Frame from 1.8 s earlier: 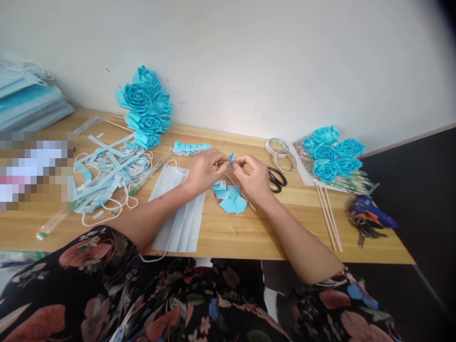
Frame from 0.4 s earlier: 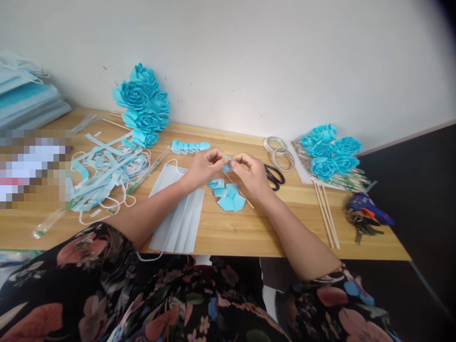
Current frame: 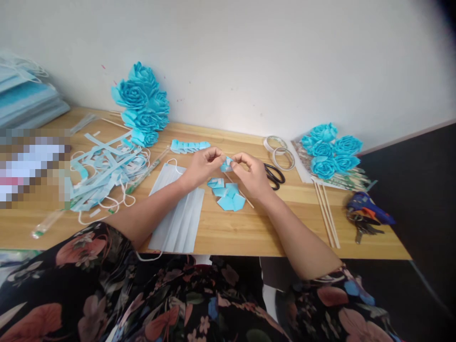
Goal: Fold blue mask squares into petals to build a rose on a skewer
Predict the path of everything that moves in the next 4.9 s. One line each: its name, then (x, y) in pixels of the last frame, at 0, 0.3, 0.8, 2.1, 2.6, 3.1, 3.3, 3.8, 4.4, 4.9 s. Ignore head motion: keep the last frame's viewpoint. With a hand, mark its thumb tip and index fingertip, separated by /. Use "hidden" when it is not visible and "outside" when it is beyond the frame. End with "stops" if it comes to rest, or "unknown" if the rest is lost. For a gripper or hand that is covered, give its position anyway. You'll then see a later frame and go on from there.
folded blue petal: (227, 164) (227, 163) (228, 156) (228, 159) (227, 155) (226, 155) (226, 154) (226, 154) (226, 154) (237, 148)
left hand: (227, 157)/(221, 163) (226, 156)/(222, 160) (227, 157)/(227, 164) (224, 165)/(226, 167) (227, 162)/(224, 165) (224, 162)/(224, 165) (227, 161)/(223, 165) (223, 164)/(222, 166) (223, 162)/(223, 165) (208, 127)/(210, 131)
right hand: (231, 163)/(231, 166) (232, 161)/(231, 165) (233, 160)/(231, 159) (232, 161)/(231, 165) (232, 160)/(230, 162) (232, 160)/(229, 163) (231, 160)/(229, 163) (231, 161)/(228, 164) (232, 160)/(229, 164) (246, 149)/(245, 152)

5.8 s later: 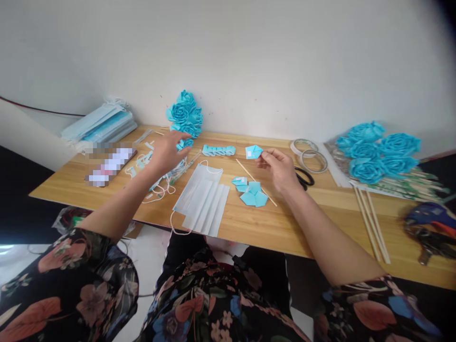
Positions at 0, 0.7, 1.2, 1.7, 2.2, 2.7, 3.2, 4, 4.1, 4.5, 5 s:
left hand: (190, 148)/(192, 139) (254, 153)/(243, 159) (250, 155)/(243, 158) (247, 152)/(241, 157) (247, 159)/(248, 158) (248, 161)/(247, 159) (244, 160)/(247, 163) (248, 157)/(244, 164) (248, 157)/(245, 163) (254, 157)/(245, 162) (253, 160)/(245, 162)
right hand: (261, 153)/(260, 156) (262, 152)/(254, 156) (255, 159)/(254, 164) (255, 158)/(257, 165) (255, 159)/(250, 161) (253, 160)/(249, 162) stops

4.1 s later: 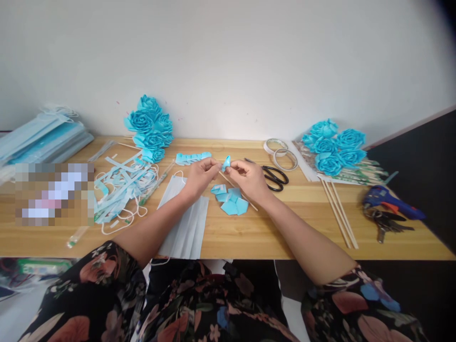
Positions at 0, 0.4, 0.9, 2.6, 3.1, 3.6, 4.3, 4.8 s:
folded blue petal: (226, 163) (226, 160) (225, 160) (231, 156) (233, 154) (234, 154) (235, 152) (230, 157)
strip of joined blue petals: (193, 158) (193, 158) (193, 158) (193, 158) (193, 158) (193, 158) (197, 160) (204, 164)
left hand: (223, 165)/(220, 171) (228, 165)/(220, 170) (227, 167)/(220, 169) (116, 182)/(125, 172) unknown
right hand: (227, 169)/(226, 173) (227, 168)/(226, 171) (228, 168)/(226, 172) (232, 161)/(233, 167) (233, 160)/(236, 165) unknown

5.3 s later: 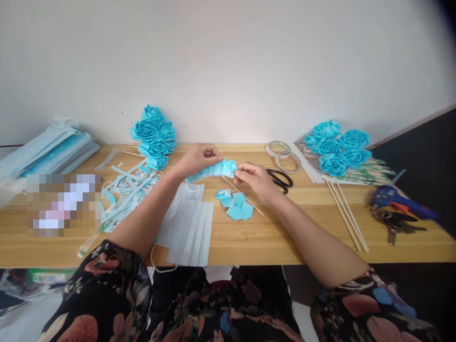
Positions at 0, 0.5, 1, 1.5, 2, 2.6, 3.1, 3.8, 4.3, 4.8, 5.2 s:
folded blue petal: (229, 168) (230, 169) (232, 163) (241, 167) (241, 167) (241, 165) (239, 164) (247, 167) (249, 161) (238, 150) (220, 162)
strip of joined blue petals: (207, 171) (209, 171) (215, 168) (227, 170) (227, 175) (227, 174) (223, 174) (230, 177) (228, 176) (218, 162) (206, 163)
left hand: (225, 161)/(217, 161) (227, 160)/(220, 161) (228, 155)/(222, 158) (235, 160)/(232, 162) (236, 165)/(240, 158) (235, 164)/(240, 152) (232, 163)/(237, 150) (239, 161)/(241, 148) (235, 165)/(238, 149) (222, 153)/(228, 137) (204, 148)/(210, 140)
right hand: (234, 172)/(236, 181) (234, 171)/(235, 179) (235, 167)/(228, 168) (237, 171)/(231, 157) (235, 170)/(233, 155) (236, 171)/(234, 155) (244, 159)/(239, 149) (248, 161)/(244, 150) (256, 152)/(244, 150) (260, 149)/(246, 147) (251, 154)/(244, 153)

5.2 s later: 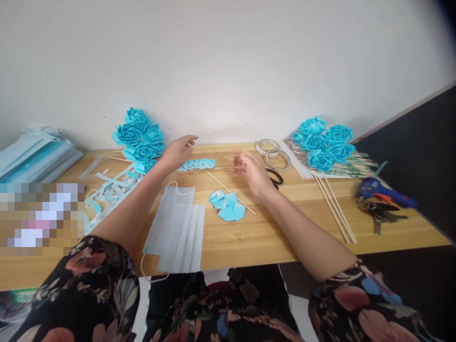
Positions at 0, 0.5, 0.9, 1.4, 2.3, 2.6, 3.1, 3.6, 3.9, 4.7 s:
thin wooden skewer: (231, 192) (231, 192) (232, 185) (245, 157) (240, 161) (242, 152) stops
left hand: (193, 150)/(199, 141) (198, 172)/(206, 167) (200, 175)/(204, 174) (200, 175)/(204, 175) (204, 176)/(207, 176) stops
right hand: (240, 154)/(233, 153) (219, 184)/(223, 185) (228, 180)/(228, 183) (240, 158)/(238, 159) (232, 161)/(232, 163) (234, 154)/(233, 157) (230, 159)/(229, 161) (228, 159)/(228, 163) (231, 157)/(231, 161) (231, 155)/(230, 158)

